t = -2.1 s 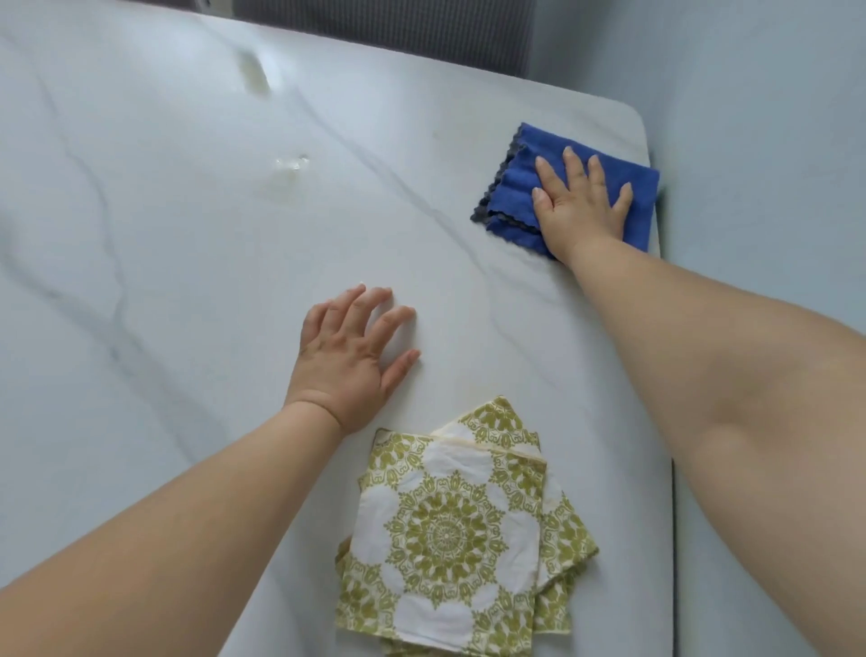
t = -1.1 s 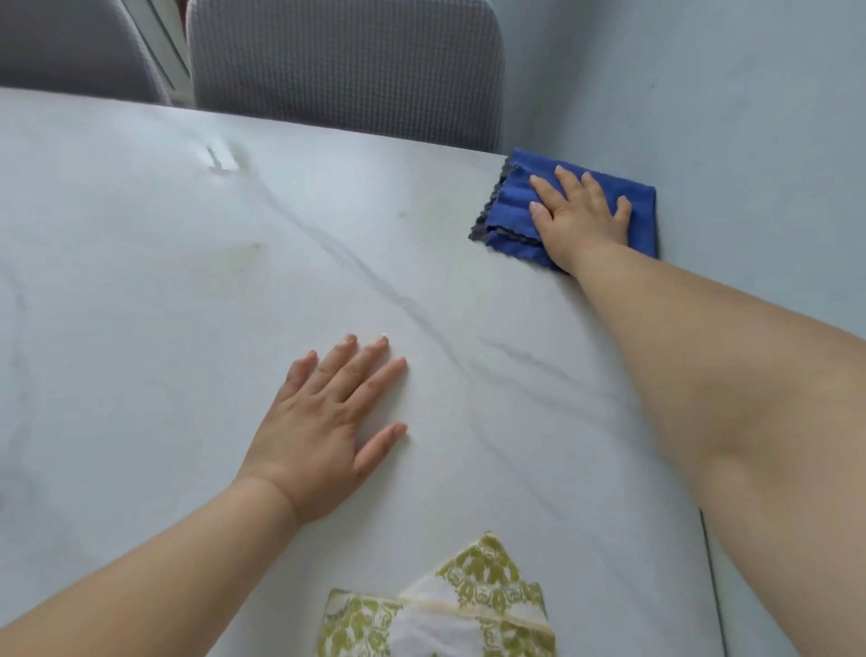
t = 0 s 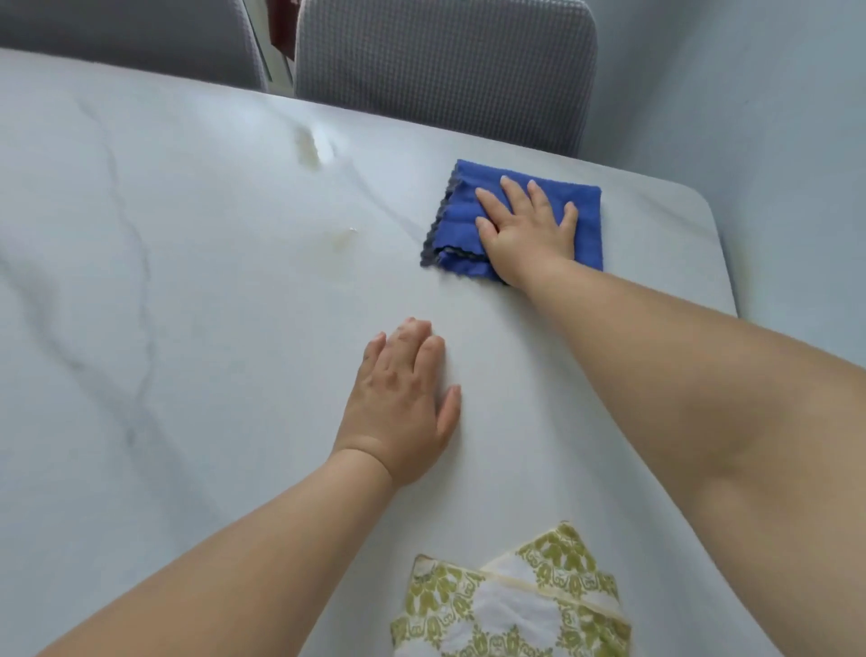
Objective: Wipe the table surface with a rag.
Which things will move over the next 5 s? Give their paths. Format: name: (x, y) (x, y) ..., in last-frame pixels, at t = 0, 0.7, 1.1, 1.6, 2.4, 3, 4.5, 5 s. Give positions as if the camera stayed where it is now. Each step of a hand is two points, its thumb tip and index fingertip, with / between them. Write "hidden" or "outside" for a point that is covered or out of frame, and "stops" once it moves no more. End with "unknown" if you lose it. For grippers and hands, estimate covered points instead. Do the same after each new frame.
blue rag: (516, 225) (511, 280) (398, 412) (134, 533) (374, 166) (301, 244) (148, 222) outside
left hand: (454, 386)/(433, 352) (440, 396)/(423, 370) (325, 440)/(347, 407) (125, 432)/(155, 384) (174, 329)/(207, 285) (162, 322)/(186, 268) (100, 309)/(133, 266) outside
right hand: (484, 219)/(484, 191) (477, 263)/(478, 228) (387, 367)/(400, 318) (211, 468)/(259, 404) (377, 161)/(404, 140) (316, 241)/(341, 207) (184, 236)/(209, 198) outside/(41, 422)

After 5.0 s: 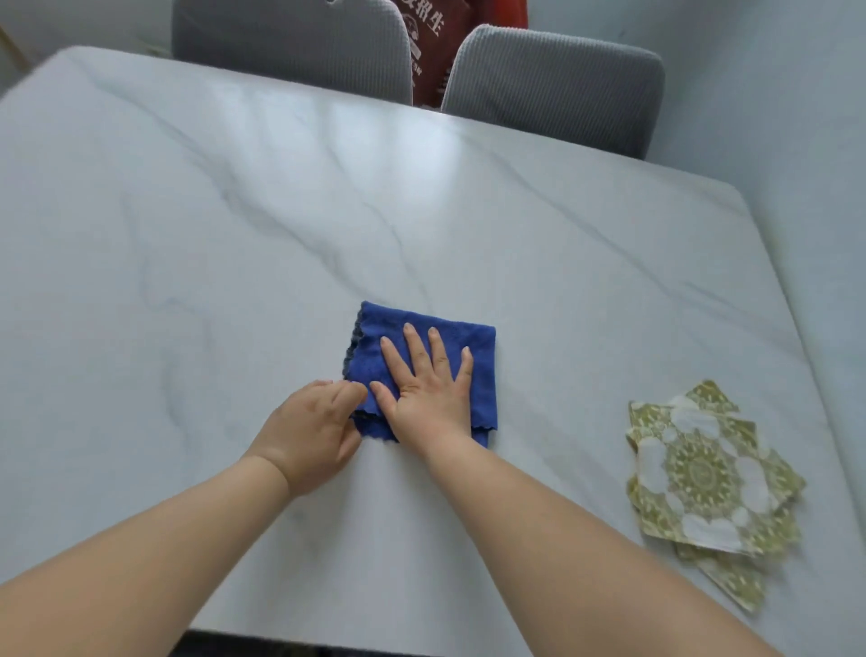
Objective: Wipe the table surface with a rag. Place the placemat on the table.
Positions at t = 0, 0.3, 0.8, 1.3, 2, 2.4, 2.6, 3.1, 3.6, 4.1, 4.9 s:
blue rag: (422, 375) (393, 484) (392, 494) (320, 495) outside outside outside outside stops
green and white patterned placemat: (702, 477) (702, 477) (702, 477) (702, 477) (702, 477) (702, 477) (702, 477) (702, 477) (702, 477) (702, 477) (680, 474)
left hand: (346, 422)/(351, 415) (308, 505)/(309, 487) (352, 505)/(320, 521) (294, 504)/(303, 459) outside outside outside outside/(12, 348) (403, 497)/(399, 420) (697, 528)/(656, 471) (681, 492)/(636, 456)
right hand: (376, 381)/(388, 335) (339, 518)/(351, 452) (444, 526)/(469, 522) (325, 538)/(325, 515) outside outside outside (60, 478)/(65, 435) (492, 540)/(514, 494) (797, 573)/(800, 545) (762, 484)/(769, 478)

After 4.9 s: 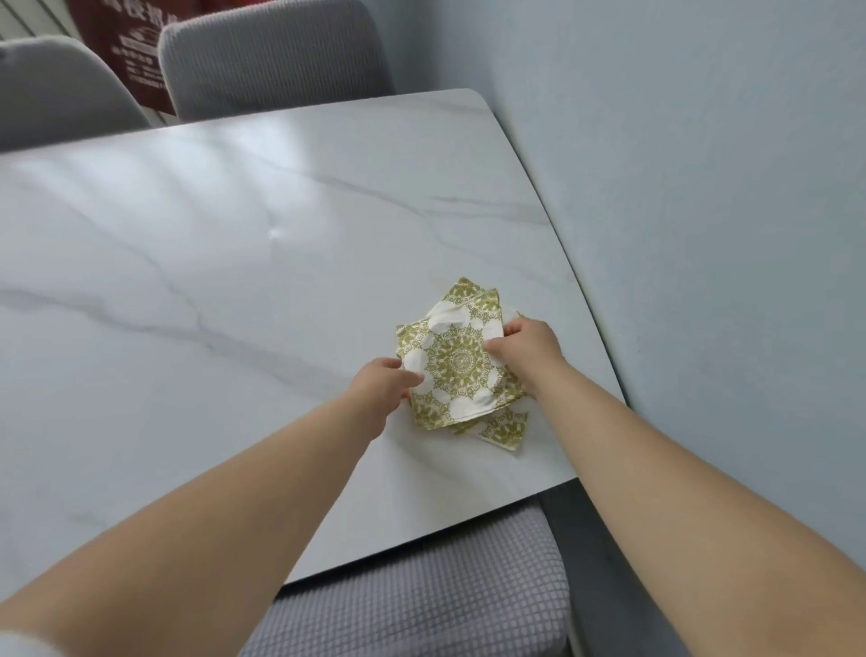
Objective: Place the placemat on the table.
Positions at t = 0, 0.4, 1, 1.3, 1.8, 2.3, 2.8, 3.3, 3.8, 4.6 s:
green and white patterned placemat: (459, 363) (370, 346) (126, 473) outside outside outside outside outside stops
left hand: (420, 381)/(400, 366) (308, 336)/(367, 356) (45, 520)/(50, 464) outside outside outside outside outside/(11, 452) (299, 407)/(302, 379) (439, 391)/(438, 363)
right hand: (482, 347)/(487, 340) (378, 331)/(369, 308) (161, 476)/(147, 448) outside outside outside outside (131, 464)/(160, 477) (436, 399)/(446, 405) (494, 363)/(504, 373)

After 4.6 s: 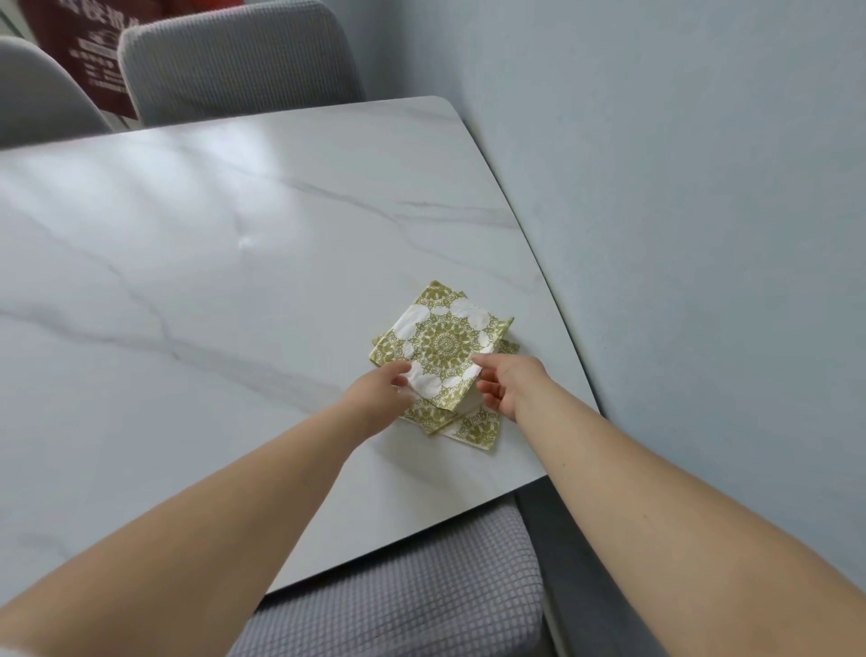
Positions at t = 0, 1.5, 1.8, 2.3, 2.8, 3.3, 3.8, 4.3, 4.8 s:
green and white patterned placemat: (444, 344) (316, 438) (320, 439) (315, 442) stops
green and white patterned placemat: hidden (439, 358) (439, 358) (439, 358) (444, 358) (430, 350) (306, 384) outside outside
left hand: (412, 392)/(411, 363) (257, 472)/(236, 431) (252, 475)/(236, 432) (279, 457)/(245, 412) (406, 421)/(403, 396) (398, 394)/(379, 358) (277, 412)/(286, 381) outside outside
right hand: (466, 362)/(476, 371) (355, 421)/(373, 417) (371, 442)/(377, 424) (395, 416)/(406, 403) (504, 378)/(519, 364) (465, 341)/(477, 329) (351, 319)/(341, 312) (21, 522)/(43, 489) outside

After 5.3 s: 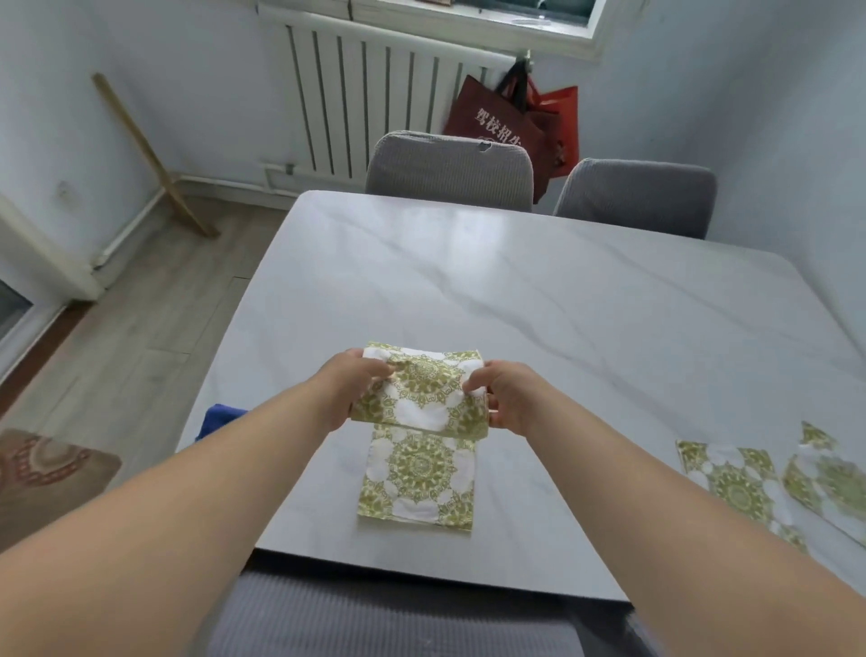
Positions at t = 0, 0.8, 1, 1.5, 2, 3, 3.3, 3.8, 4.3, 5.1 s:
green and white patterned placemat: (424, 387) (442, 241) (445, 227) (445, 241) stops
green and white patterned placemat: (842, 482) (842, 482) (842, 482) (842, 482) (842, 482) (842, 482) (842, 482) (842, 482) (842, 482) (859, 485)
left hand: (392, 375)/(388, 365) (423, 231)/(415, 219) (429, 217)/(418, 206) (415, 239)/(400, 227) (416, 241)/(398, 233) (517, 289)/(503, 283) (642, 378)/(630, 373) outside/(860, 539) (836, 483)/(826, 480) (811, 469)/(784, 451)
right hand: (465, 397)/(462, 383) (466, 244)/(470, 229) (468, 229)/(473, 214) (476, 245)/(492, 237) (477, 252)/(486, 247) (563, 316)/(576, 309) (707, 426)/(706, 417) outside outside outside

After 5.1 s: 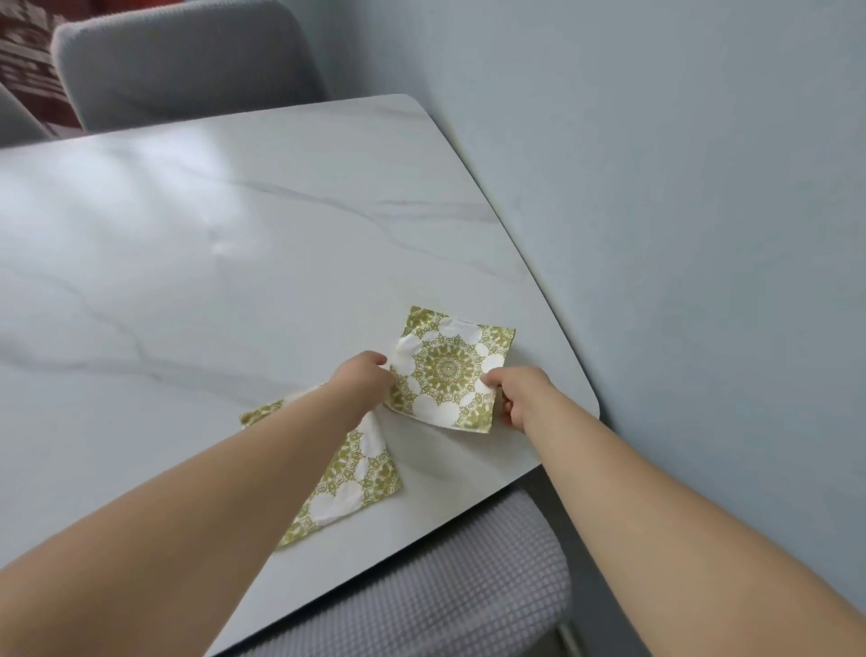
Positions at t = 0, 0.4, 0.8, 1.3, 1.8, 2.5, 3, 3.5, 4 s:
green and white patterned placemat: (332, 467) (332, 467) (332, 467) (332, 467) (332, 467) (332, 467) (332, 467) (332, 467) (344, 436)
green and white patterned placemat: (448, 367) (403, 287) (314, 257) (223, 158) (235, 162) (233, 166) stops
left hand: (389, 378)/(381, 359) (363, 292)/(379, 338) (271, 269)/(276, 269) (168, 165)/(177, 156) (204, 180)/(186, 181) (195, 183)/(169, 186) (193, 254)/(183, 262) (244, 414)/(227, 417) (263, 497)/(250, 496)
right hand: (478, 384)/(482, 384) (421, 282)/(410, 262) (352, 248)/(345, 232) (272, 161)/(261, 134) (291, 174)/(288, 164) (284, 183)/(290, 171) (301, 223)/(321, 215) (341, 355)/(356, 335) (369, 453)/(387, 436)

